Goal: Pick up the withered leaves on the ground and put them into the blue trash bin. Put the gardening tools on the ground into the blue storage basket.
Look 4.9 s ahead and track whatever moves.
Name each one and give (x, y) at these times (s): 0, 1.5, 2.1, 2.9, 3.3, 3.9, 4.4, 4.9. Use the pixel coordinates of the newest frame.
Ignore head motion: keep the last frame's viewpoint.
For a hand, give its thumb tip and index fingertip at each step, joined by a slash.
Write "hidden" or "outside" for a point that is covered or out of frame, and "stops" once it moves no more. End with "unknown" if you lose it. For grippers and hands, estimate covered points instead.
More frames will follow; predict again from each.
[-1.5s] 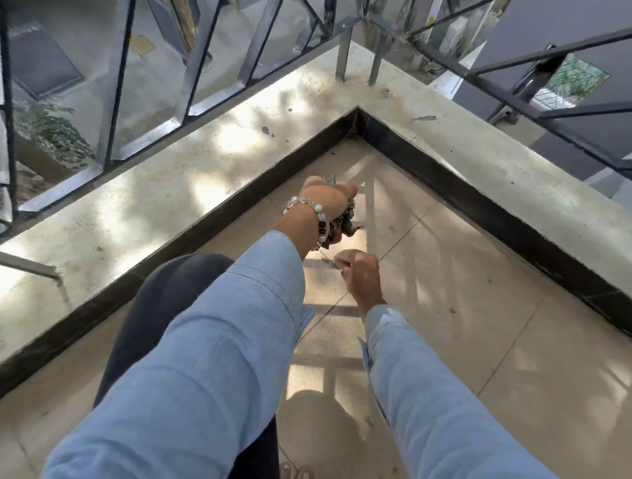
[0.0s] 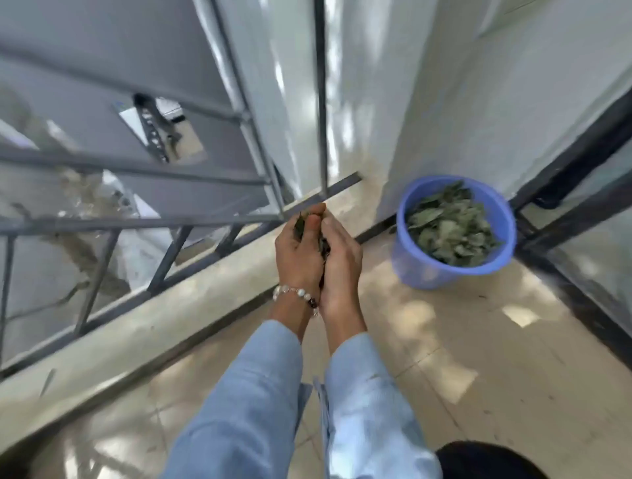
left hand: (313, 220)/(326, 212) (422, 225)/(450, 192) outside unknown
right hand: (320, 225)/(313, 210) (488, 248)/(484, 224) outside unknown

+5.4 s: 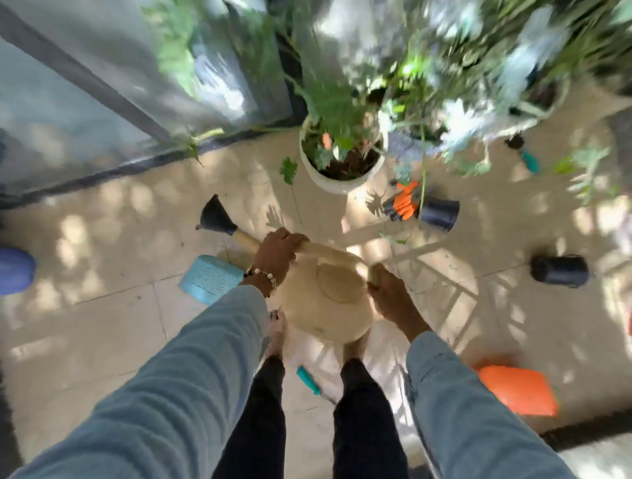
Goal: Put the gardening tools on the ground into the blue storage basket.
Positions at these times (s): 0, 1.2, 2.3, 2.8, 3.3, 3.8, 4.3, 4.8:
beige watering can: (326, 294) outside outside outside outside outside outside outside
left hand: (286, 255)/(304, 240) outside outside outside outside outside outside outside
right hand: (370, 287)/(370, 278) outside outside outside outside outside outside outside

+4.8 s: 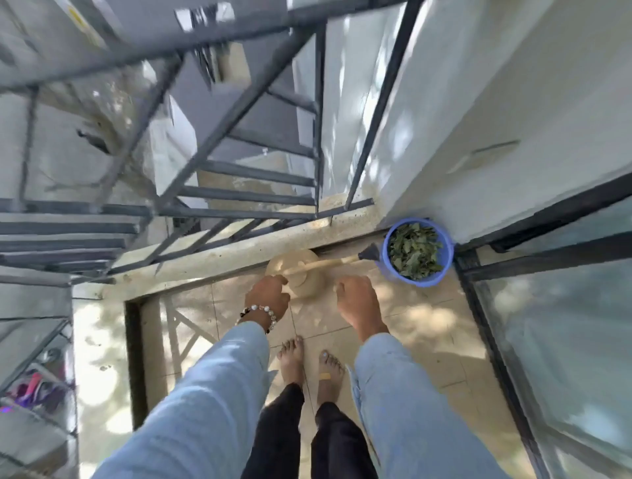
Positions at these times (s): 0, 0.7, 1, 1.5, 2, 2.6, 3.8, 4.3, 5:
left hand: (285, 292)/(285, 279) (435, 397)/(444, 377) outside outside outside outside outside outside unknown
right hand: (344, 288)/(340, 292) outside outside outside outside outside outside outside outside

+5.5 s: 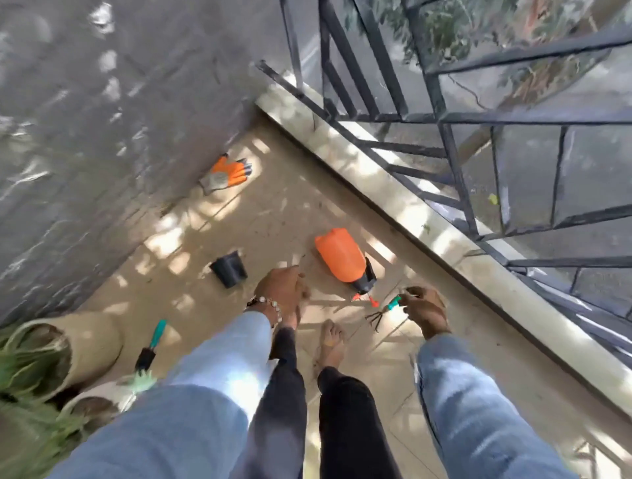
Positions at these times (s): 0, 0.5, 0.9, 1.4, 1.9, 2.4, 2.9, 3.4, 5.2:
orange pump spray bottle: (344, 258) (344, 258) (332, 259) (351, 271) (415, 341) outside outside outside outside
left hand: (302, 280)/(305, 273) (328, 263)/(332, 255) (315, 265)/(325, 249) (369, 261)/(375, 256) (427, 325)/(444, 313) outside outside outside outside
right hand: (394, 293)/(393, 299) (371, 278)/(371, 286) (357, 275)/(361, 278) (373, 277)/(383, 275) (544, 401)/(504, 397) outside outside outside outside

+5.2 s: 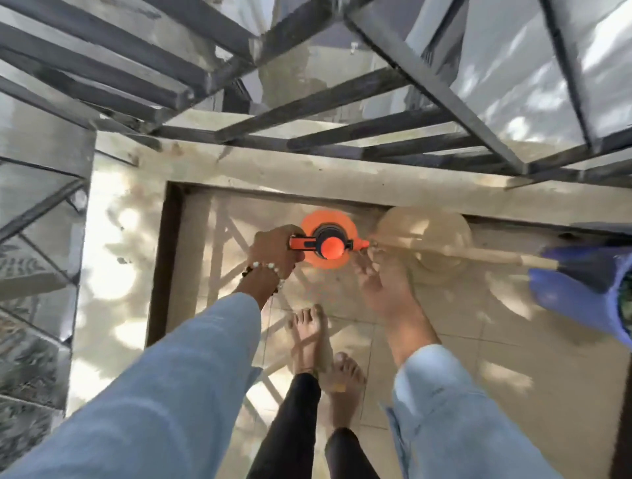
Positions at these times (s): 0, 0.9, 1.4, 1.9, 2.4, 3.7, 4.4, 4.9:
left hand: (299, 257)/(303, 240) (335, 301)/(337, 299) outside outside outside outside outside outside
right hand: (363, 254)/(370, 246) (403, 335)/(397, 329) outside outside outside outside (189, 446)/(185, 445) (174, 439)/(164, 443)

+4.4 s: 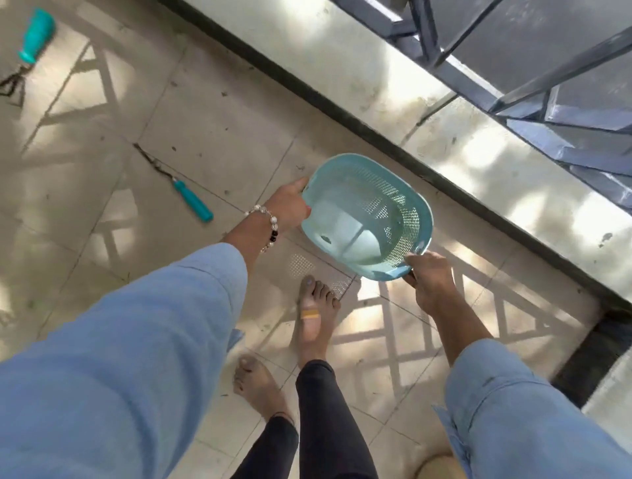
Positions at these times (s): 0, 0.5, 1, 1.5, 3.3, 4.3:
light blue plastic basket: (366, 216) (380, 185) (378, 186) (378, 186) hidden hidden
left hand: (306, 209)/(316, 182) (315, 194)/(317, 163) (250, 218)/(261, 203) unknown
right hand: (404, 258)/(406, 252) (409, 231)/(414, 221) (352, 255)/(352, 246) unknown

